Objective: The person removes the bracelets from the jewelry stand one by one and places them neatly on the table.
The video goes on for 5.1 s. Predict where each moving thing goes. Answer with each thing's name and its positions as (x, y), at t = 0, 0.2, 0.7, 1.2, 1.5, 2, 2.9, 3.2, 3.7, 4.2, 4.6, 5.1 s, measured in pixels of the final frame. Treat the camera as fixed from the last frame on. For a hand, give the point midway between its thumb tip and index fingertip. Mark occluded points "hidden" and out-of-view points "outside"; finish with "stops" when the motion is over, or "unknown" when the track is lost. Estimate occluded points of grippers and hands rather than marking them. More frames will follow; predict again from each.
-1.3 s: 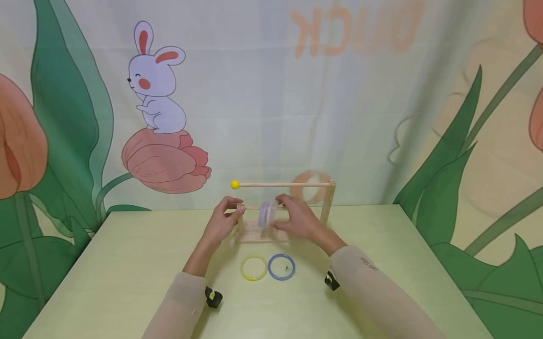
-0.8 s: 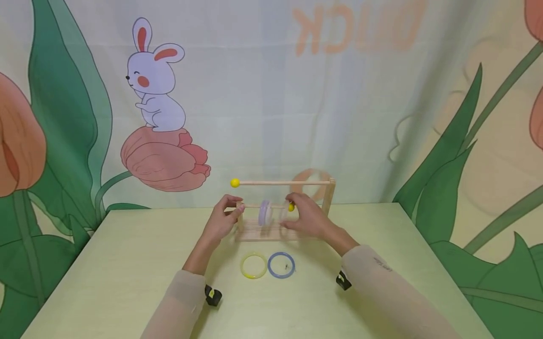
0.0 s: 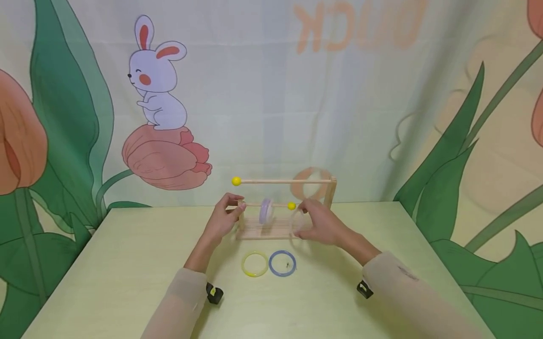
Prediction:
pale pink bracelet: (298, 223) (301, 230) (307, 249) (309, 256) (308, 258) stops
right hand: (295, 218) (298, 225) (304, 240) (307, 247) (308, 250) (309, 252) (309, 254) (309, 255) (308, 255) (307, 252) (294, 226) (276, 207)

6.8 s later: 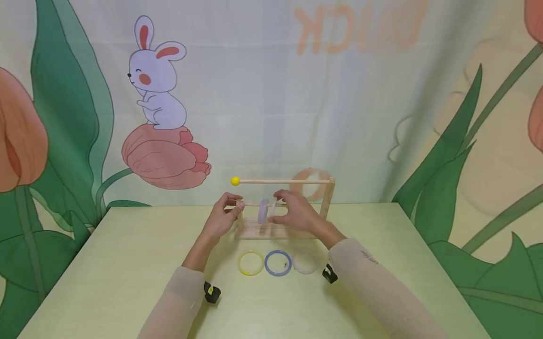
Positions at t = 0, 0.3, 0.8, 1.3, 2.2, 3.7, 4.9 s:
white bracelet: (271, 210) (281, 209) (290, 212) (292, 218) (288, 236) (249, 289) (250, 293)
right hand: (272, 204) (278, 205) (286, 207) (290, 212) (287, 229) (252, 278) (254, 282)

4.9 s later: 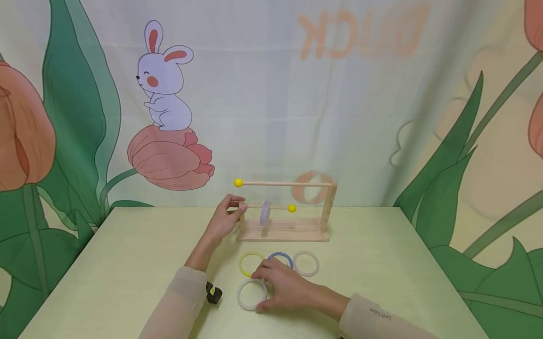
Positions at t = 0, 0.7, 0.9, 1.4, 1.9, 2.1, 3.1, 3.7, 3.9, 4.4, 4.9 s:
right hand: (256, 284) (255, 284) (256, 283) (255, 283) (255, 253) (258, 234) (266, 206) stops

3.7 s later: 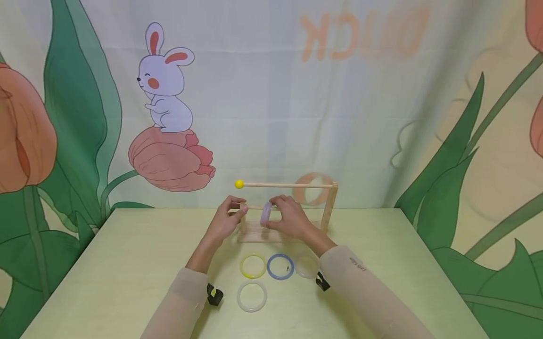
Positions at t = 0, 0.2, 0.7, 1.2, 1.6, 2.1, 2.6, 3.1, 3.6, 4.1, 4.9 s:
lavender bracelet: (267, 214) (268, 214) (267, 215) (268, 215) (271, 214) (285, 214) (291, 216) (297, 222) (294, 239) (288, 260) (281, 287)
right hand: (266, 209) (267, 210) (267, 210) (266, 210) (271, 209) (283, 207) (288, 209) (294, 216) (293, 234) (288, 253) (282, 276)

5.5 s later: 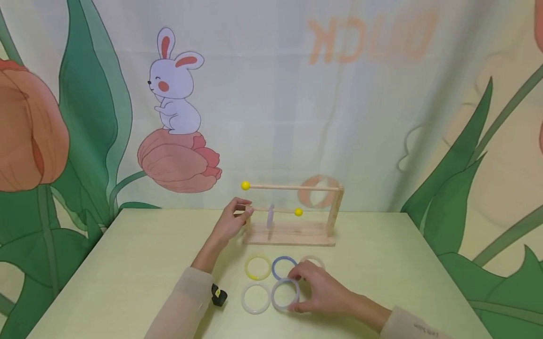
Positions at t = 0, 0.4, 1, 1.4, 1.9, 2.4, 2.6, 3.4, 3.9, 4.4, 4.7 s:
right hand: (287, 284) (286, 286) (285, 288) (285, 288) (285, 289) (285, 288) (284, 279) (275, 227) (270, 212) stops

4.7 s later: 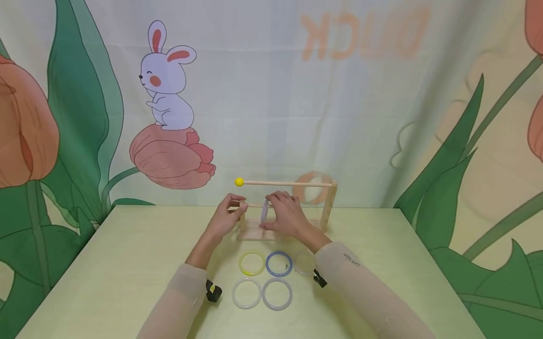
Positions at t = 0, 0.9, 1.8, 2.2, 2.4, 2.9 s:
lavender bracelet: (264, 212) (275, 211) (293, 214) (302, 222) (307, 233) (307, 266)
right hand: (264, 207) (274, 206) (292, 210) (300, 217) (305, 228) (306, 259)

